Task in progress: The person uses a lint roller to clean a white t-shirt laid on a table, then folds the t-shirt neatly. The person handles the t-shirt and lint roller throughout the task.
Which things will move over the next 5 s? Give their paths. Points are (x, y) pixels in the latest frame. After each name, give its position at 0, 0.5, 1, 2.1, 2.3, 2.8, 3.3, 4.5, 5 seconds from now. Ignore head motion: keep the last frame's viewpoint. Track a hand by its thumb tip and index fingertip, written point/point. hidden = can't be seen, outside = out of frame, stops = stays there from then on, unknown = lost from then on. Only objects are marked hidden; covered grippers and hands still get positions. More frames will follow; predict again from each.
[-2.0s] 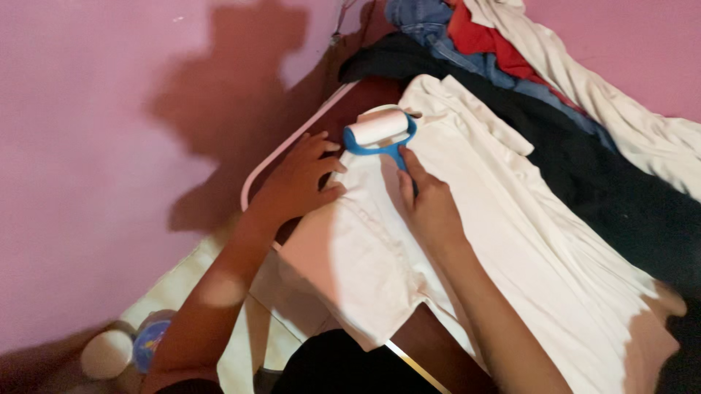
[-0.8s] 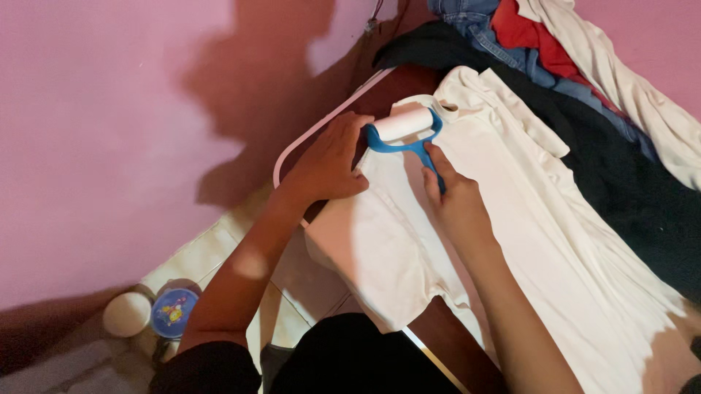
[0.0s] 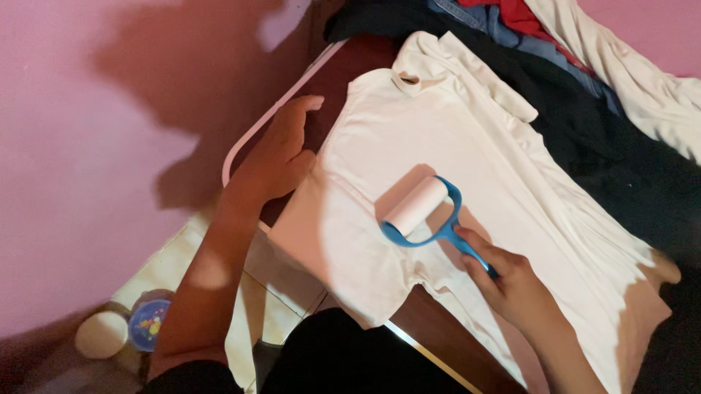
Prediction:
blue lint roller: (423, 213) (344, 144) (433, 228) (463, 292) (466, 309) (435, 143) (427, 213) (440, 192) (414, 182)
white t-shirt: (476, 197) (476, 197) (476, 197) (476, 197) (476, 197) (476, 197) (476, 197) (468, 208) (471, 223)
left hand: (306, 155)/(319, 99) (295, 145)/(305, 100) (319, 153)/(327, 129) (386, 150)/(397, 130) (406, 133)/(418, 104) (373, 118)/(392, 91) (350, 107)/(368, 88) (344, 71)/(331, 65) (311, 162)/(326, 115)
right hand: (463, 263)/(456, 232) (384, 183)/(375, 153) (464, 283)/(465, 239) (476, 343)/(488, 306) (473, 380)/(487, 337) (435, 197)/(443, 165) (427, 283)/(435, 245) (451, 256)/(452, 217) (455, 234)/(437, 204)

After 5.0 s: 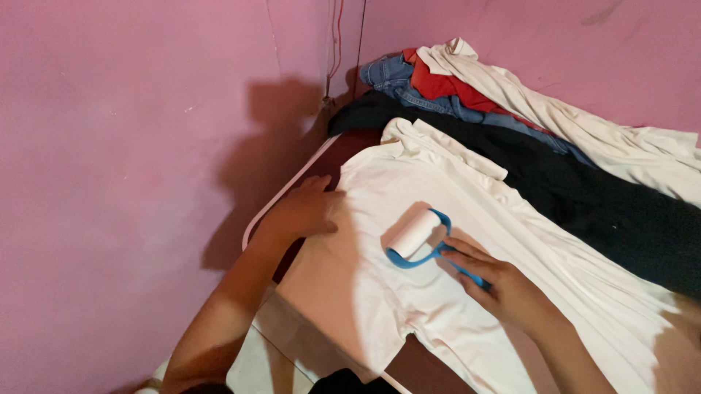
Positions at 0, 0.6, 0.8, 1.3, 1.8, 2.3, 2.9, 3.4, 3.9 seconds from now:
blue lint roller: (419, 240) (439, 265) (423, 250) (371, 224) (510, 353) (478, 210) (491, 296) (473, 190) (487, 330)
left hand: (332, 231)/(343, 193) (325, 226)/(327, 203) (321, 220)/(325, 195) (321, 217)/(329, 204) (360, 256)/(362, 228) (444, 201)/(470, 186) (441, 191)/(468, 177) (423, 179)/(434, 175) (423, 185)/(423, 190)
right hand: (463, 284)/(442, 258) (493, 301)/(467, 275) (475, 286)/(452, 263) (417, 259)/(394, 238) outside/(534, 368) (479, 250)/(481, 223) (499, 358)/(505, 325) (468, 233)/(477, 208) outside/(505, 367)

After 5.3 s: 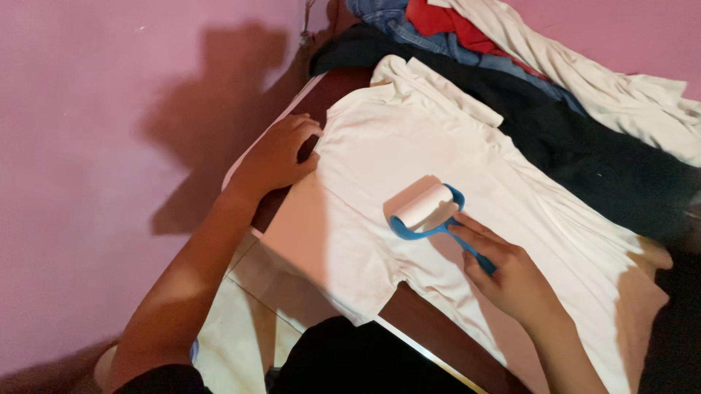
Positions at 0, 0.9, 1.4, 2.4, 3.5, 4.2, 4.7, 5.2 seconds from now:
blue lint roller: (428, 213) (410, 210) (353, 163) (606, 307) (638, 263) (484, 211) (488, 174) (487, 229)
white t-shirt: (460, 213) (459, 216) (473, 236) stops
left hand: (316, 157)/(319, 135) (312, 151)/(319, 143) (305, 144)/(310, 131) (444, 195)/(454, 167) (485, 210)/(501, 177) (396, 173)/(395, 132) (390, 160)/(391, 126) (404, 178)/(412, 144)
right hand: (464, 259)/(449, 229) (446, 254)/(431, 224) (396, 198)/(373, 175) (607, 362)/(622, 336) (619, 323)/(639, 303) (480, 262)/(489, 234) (476, 222)/(490, 196) (478, 286)/(491, 255)

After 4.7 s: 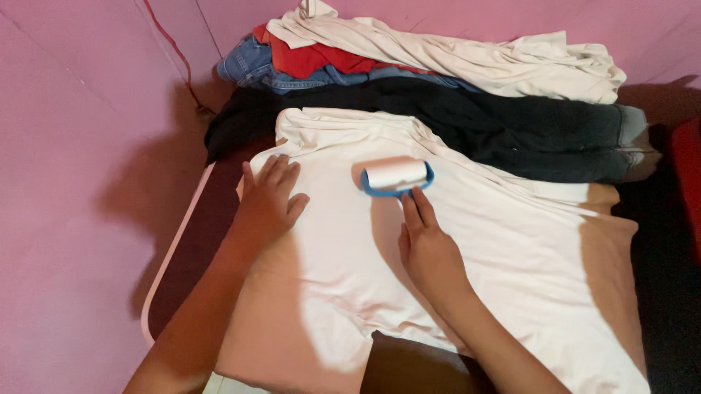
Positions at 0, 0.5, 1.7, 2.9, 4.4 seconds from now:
blue lint roller: (398, 178) (418, 233) (402, 260) (360, 237) (264, 234)
white t-shirt: (425, 241) (425, 241) (424, 242) (417, 212) (428, 244)
left hand: (307, 198)/(295, 166) (324, 212)/(320, 176) (250, 199)/(242, 173) (244, 220)/(227, 163) (225, 243)/(222, 207)
right hand: (405, 230)/(409, 198) (430, 295)/(431, 258) (454, 299)/(427, 276) (417, 252)/(390, 237) (317, 244)/(290, 232)

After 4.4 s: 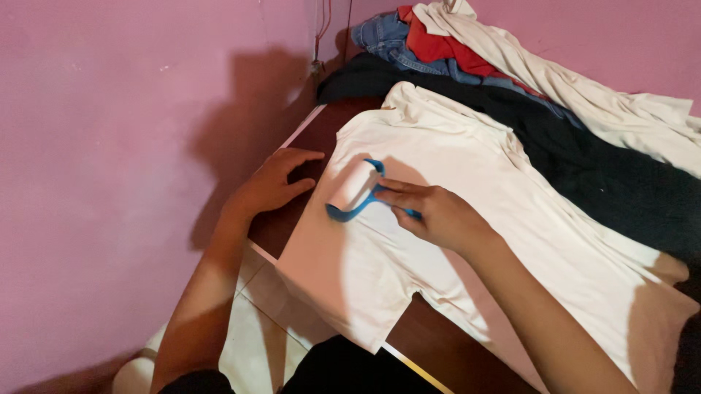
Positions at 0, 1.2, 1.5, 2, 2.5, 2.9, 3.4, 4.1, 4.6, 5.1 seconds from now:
blue lint roller: (357, 190) (536, 283) (541, 196) (528, 308) (512, 221) (511, 201) (526, 335) (436, 137) (522, 292) (490, 269)
left hand: (313, 188)/(320, 158) (465, 222)/(478, 192) (461, 225)/(474, 191) (441, 190)/(449, 163) (434, 188)/(445, 162) (435, 189)/(449, 165) (419, 197)/(426, 166) (387, 179)/(402, 155) (386, 188)/(395, 161) (333, 211)/(332, 173)
right hand: (399, 216)/(379, 197) (524, 341)/(537, 311) (522, 232)/(537, 210) (517, 371)/(529, 338) (509, 264)/(513, 240) (500, 244)/(506, 220) outside/(538, 362) (454, 173)/(446, 147) (558, 359)/(543, 319) (538, 304)/(532, 281)

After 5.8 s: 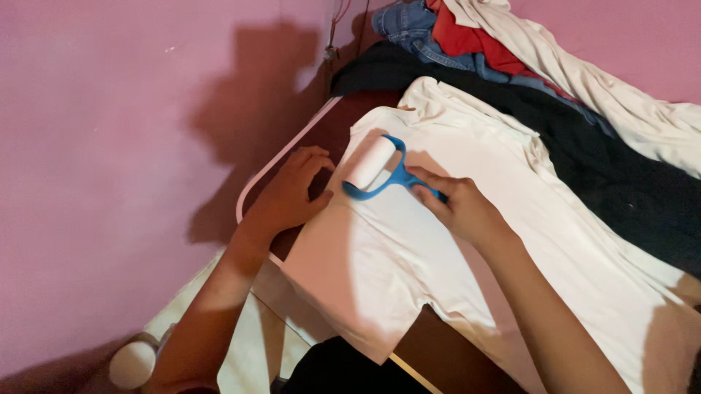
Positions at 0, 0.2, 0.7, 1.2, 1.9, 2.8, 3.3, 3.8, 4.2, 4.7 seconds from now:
blue lint roller: (376, 169) (427, 208) (425, 200) (394, 149) (572, 374) (565, 293) (556, 294) (562, 234) (547, 356) (547, 252)
white t-shirt: (493, 230) (493, 230) (497, 240) (497, 258) stops
left hand: (327, 197)/(329, 171) (327, 190)/(341, 163) (338, 151)/(347, 130) (338, 155)/(353, 123) (467, 238)/(485, 220) (508, 209)/(525, 195) (502, 205)/(517, 184) (499, 202)/(512, 176) (496, 203)/(508, 179) (459, 227)/(474, 191)
right hand: (416, 193)/(410, 175) (467, 235)/(460, 211) (456, 227)/(452, 206) (426, 177)/(423, 155) outside (546, 343)/(570, 320) (551, 349)/(569, 327) (544, 278)/(567, 257) outside/(561, 382) (548, 294)/(556, 272)

